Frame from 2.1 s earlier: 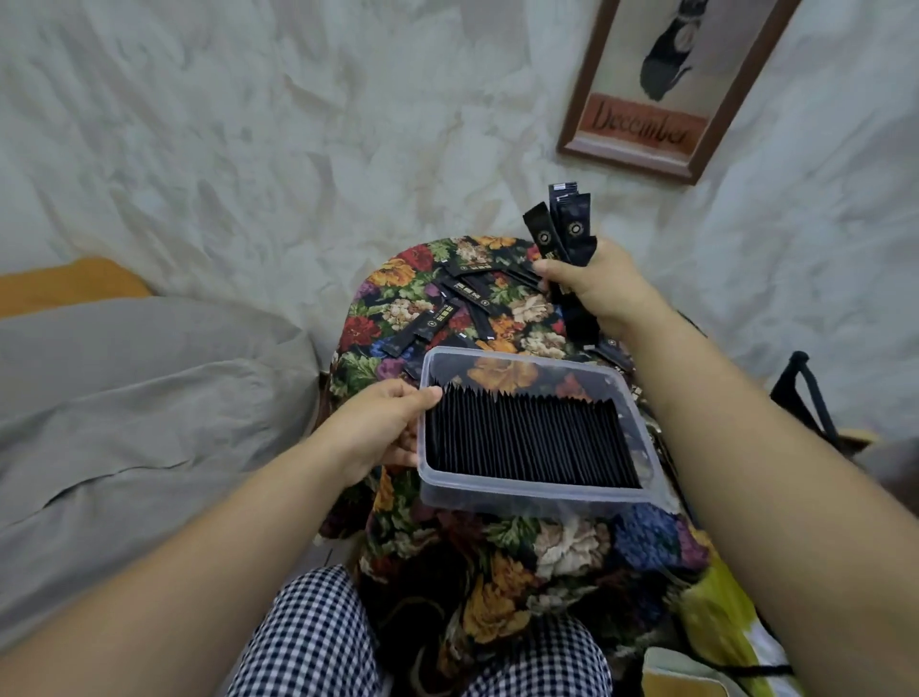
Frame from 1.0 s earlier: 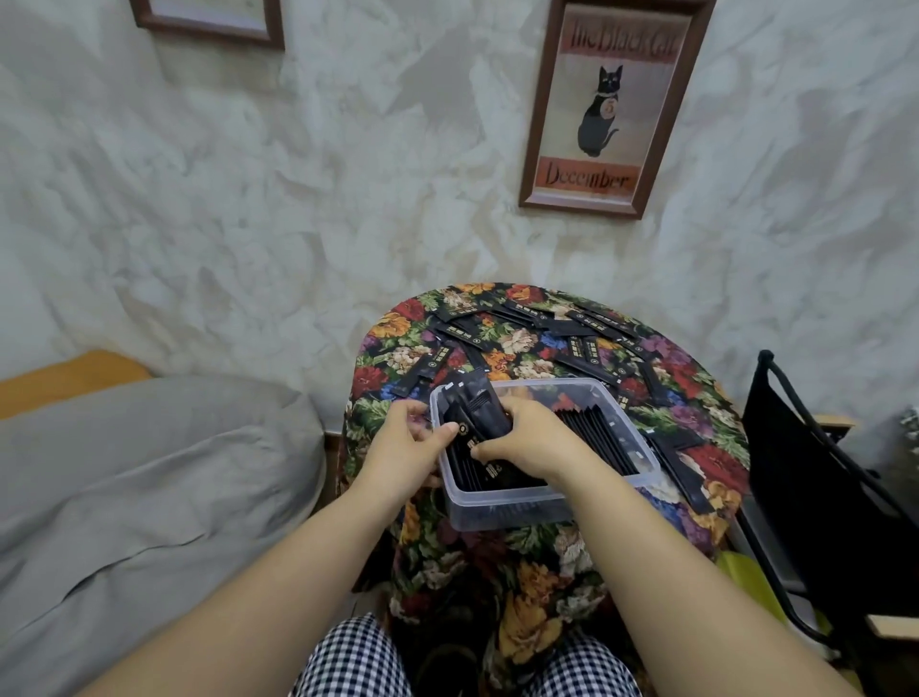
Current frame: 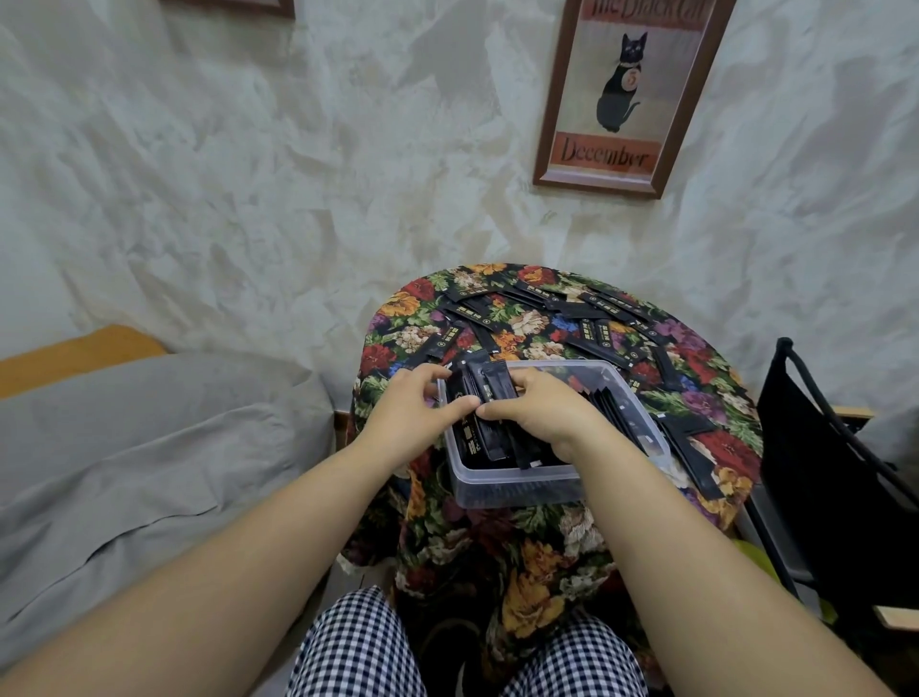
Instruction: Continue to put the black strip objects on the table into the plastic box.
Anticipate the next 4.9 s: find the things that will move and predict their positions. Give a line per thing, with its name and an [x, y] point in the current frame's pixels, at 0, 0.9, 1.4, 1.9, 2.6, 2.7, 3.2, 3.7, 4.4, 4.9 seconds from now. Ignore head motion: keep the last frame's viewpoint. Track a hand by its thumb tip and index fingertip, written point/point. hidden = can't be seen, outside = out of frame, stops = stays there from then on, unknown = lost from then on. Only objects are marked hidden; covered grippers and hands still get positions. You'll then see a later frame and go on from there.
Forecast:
bunch of black strip packets: [492, 405] [496, 407] [496, 405] [493, 404] [509, 406] [508, 406] [512, 404] [512, 398] [513, 401] [507, 409]
left hand: [478, 394]/[452, 366] [468, 388]/[458, 353] [465, 384]/[458, 362] [466, 392]/[462, 365] [478, 392]/[479, 364] [477, 393]/[475, 366] [477, 397]/[471, 371] [475, 405]/[474, 383] [481, 407]/[489, 375] [492, 424]/[486, 425]
right hand: [468, 408]/[476, 392] [477, 410]/[485, 393] [477, 412]/[478, 394] [466, 415]/[469, 399] [499, 412]/[492, 400] [492, 417]/[489, 399] [499, 411]/[488, 402] [501, 394]/[502, 399] [504, 390]/[491, 393] [486, 405]/[485, 411]

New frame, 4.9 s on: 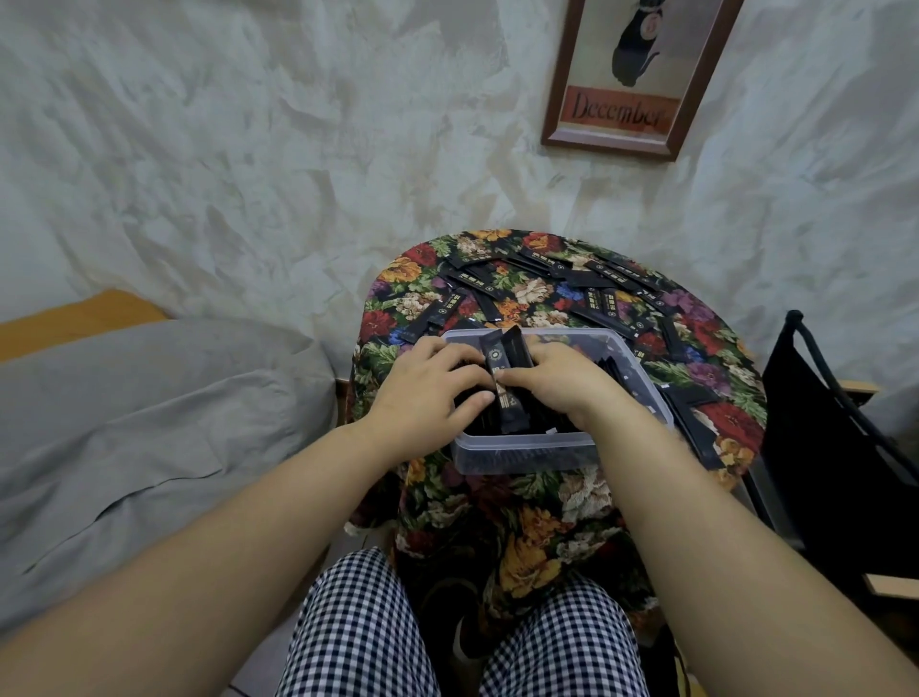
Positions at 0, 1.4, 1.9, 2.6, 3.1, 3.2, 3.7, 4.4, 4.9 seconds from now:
left hand: [493, 390]/[486, 392] [471, 385]/[478, 341] [465, 356]/[471, 326] [470, 353]/[475, 328] [483, 384]/[494, 365] [482, 383]/[494, 367] [474, 375]/[484, 374] [463, 361]/[478, 365] [463, 361]/[477, 365]
right hand: [487, 371]/[486, 378] [468, 383]/[493, 366] [470, 405]/[488, 369] [485, 430]/[490, 367] [491, 415]/[487, 384] [495, 426]/[492, 391] [485, 436]/[479, 386] [492, 283]/[497, 268] [484, 301]/[476, 283]

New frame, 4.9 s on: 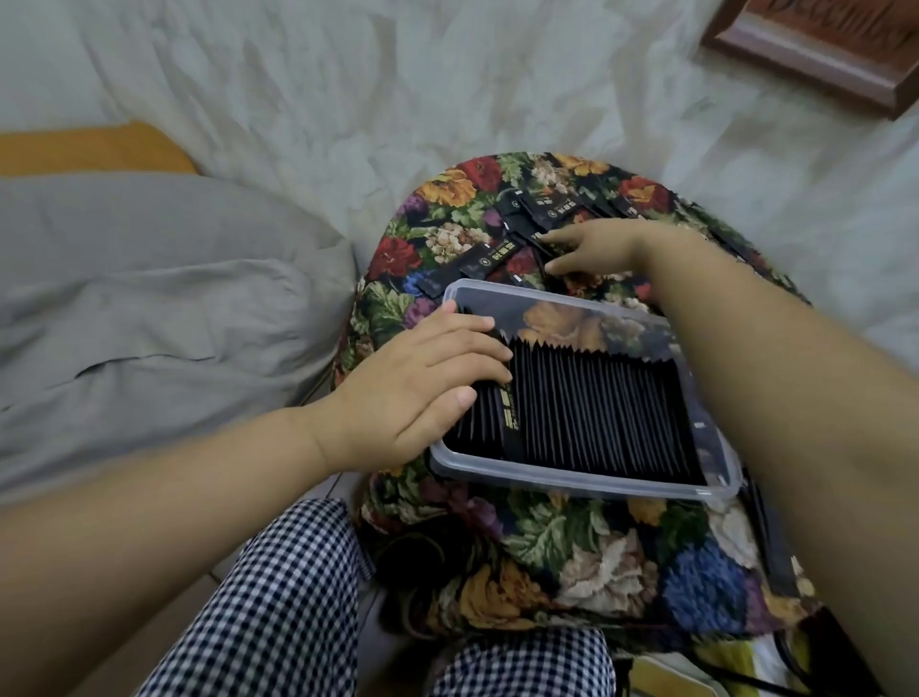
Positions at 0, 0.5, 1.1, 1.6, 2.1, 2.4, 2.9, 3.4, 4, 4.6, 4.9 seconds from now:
clear plastic box: [577, 395] [577, 395] [577, 395] [577, 395] [577, 395] [577, 395] [577, 395] [569, 388] [574, 402] [588, 427] [588, 427]
bunch of black strip packets: [534, 237] [544, 234] [609, 215] [618, 257] [580, 270] [571, 266] [612, 172] [582, 365] [568, 418] [599, 399] [605, 397]
left hand: [483, 371]/[504, 368] [484, 369]/[503, 369] [482, 370]/[506, 374] [483, 372]/[506, 373] [484, 369]/[505, 371] [484, 370]/[505, 370] [480, 377]/[504, 374] [501, 386]/[512, 382] [508, 388]/[528, 345] [518, 392]/[522, 381] [519, 394]/[519, 383]
right hand: [545, 261]/[541, 232] [533, 257]/[545, 210] [602, 224]/[606, 215] [600, 270]/[621, 277] [572, 298]/[587, 259] [565, 294]/[591, 257] [604, 207]/[613, 190] [553, 356]/[549, 349] [540, 391]/[533, 402] [561, 378]/[551, 348] [565, 376]/[559, 346]

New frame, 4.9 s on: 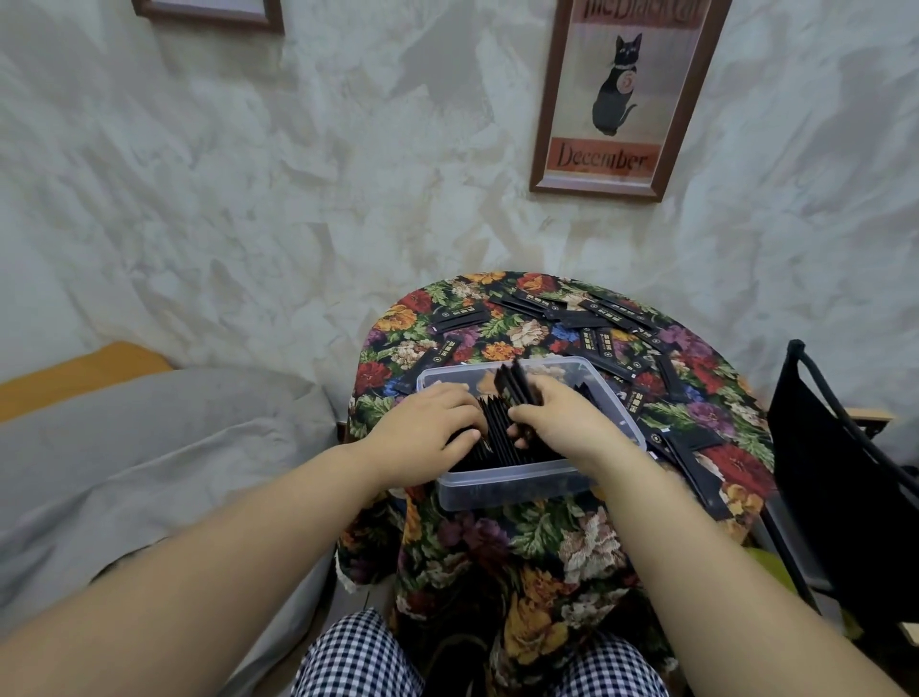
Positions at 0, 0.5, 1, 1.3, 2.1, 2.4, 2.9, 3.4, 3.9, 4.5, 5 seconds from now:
bunch of black strip packets: [517, 395] [493, 415] hidden hidden hidden hidden hidden hidden hidden hidden hidden
bunch of black strip packets: [694, 469] [694, 469] [694, 469] [694, 469] [694, 469] [694, 469] [694, 469] [678, 450] [694, 427] [712, 418] [649, 420]
left hand: [482, 427]/[483, 426] [481, 429]/[488, 407] [481, 436]/[495, 391] [473, 431]/[477, 400] [490, 429]/[502, 405] [495, 441]/[502, 420] [509, 440]/[507, 438] [507, 440]/[505, 439] [515, 439]/[505, 440] [509, 441]/[504, 439] [496, 442]/[489, 442]
right hand: [509, 408]/[500, 393] [494, 410]/[481, 394] [496, 444]/[500, 415] [487, 443]/[488, 414] [495, 455]/[496, 435] [496, 457]/[496, 441] [637, 389]/[631, 379] [670, 465]/[672, 451] [688, 458]/[688, 426] [718, 453]/[731, 450] [640, 448]/[637, 423]

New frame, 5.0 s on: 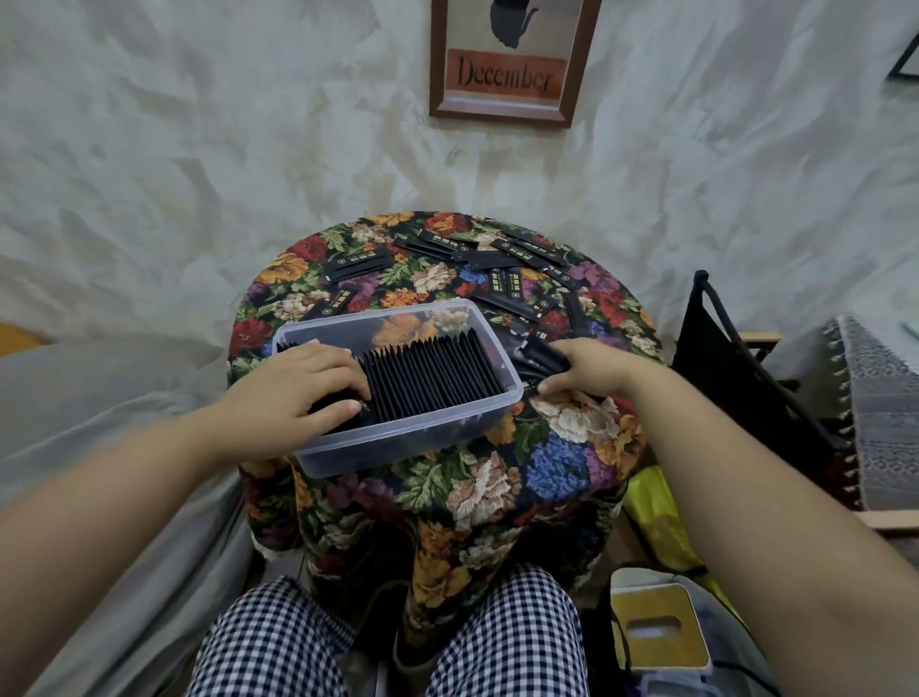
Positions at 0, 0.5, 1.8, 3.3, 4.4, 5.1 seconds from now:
bunch of black strip packets: [543, 359] [546, 350] [350, 360] hidden hidden hidden
left hand: [361, 398]/[370, 398] [348, 399]/[356, 401] [345, 403]/[359, 396] [328, 327]/[343, 303] [359, 353]/[366, 315] [362, 365]/[367, 318]
right hand: [538, 388]/[538, 363] [553, 385]/[575, 382] [366, 375]/[371, 349] [362, 387]/[368, 362] [358, 387]/[369, 361] [355, 402]/[372, 373]

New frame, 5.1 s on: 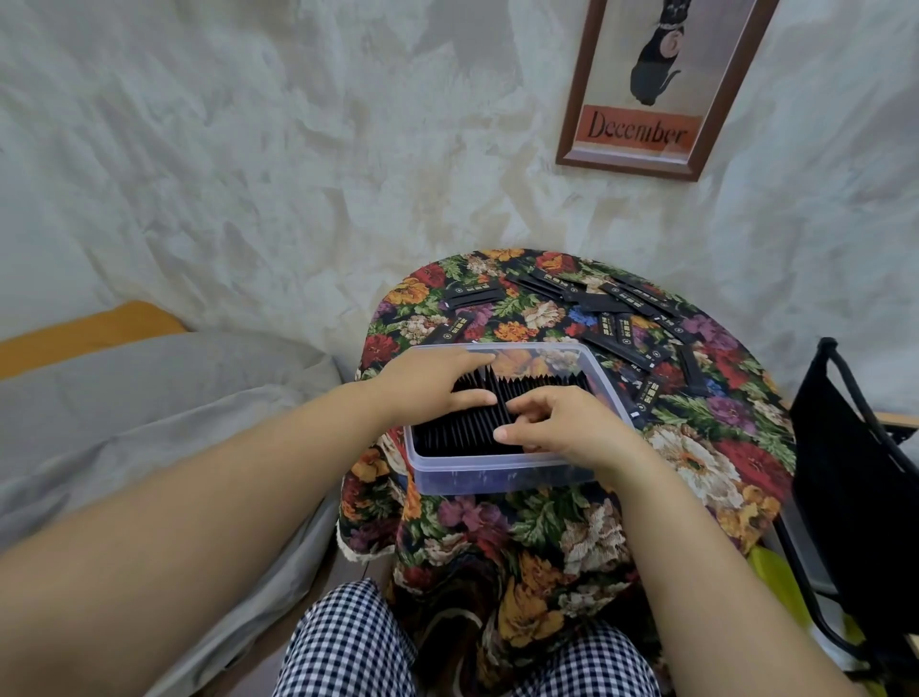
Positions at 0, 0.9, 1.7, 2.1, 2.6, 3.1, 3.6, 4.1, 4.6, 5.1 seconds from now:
bunch of black strip packets: [689, 366] [689, 366] [684, 365] [690, 350] [618, 336] [660, 341] [664, 331] [670, 392] [693, 383] [614, 371]
left hand: [493, 393]/[496, 349] [500, 419]/[508, 395] [501, 416]/[503, 409] stops
right hand: [490, 428]/[500, 402] [495, 432]/[501, 418] [679, 375]/[687, 364] [689, 369]/[698, 369] [606, 358]/[637, 339] [634, 355]/[677, 356] [654, 352]/[655, 357] [659, 431]/[671, 417] [671, 406]/[684, 414] [595, 395]/[628, 401]

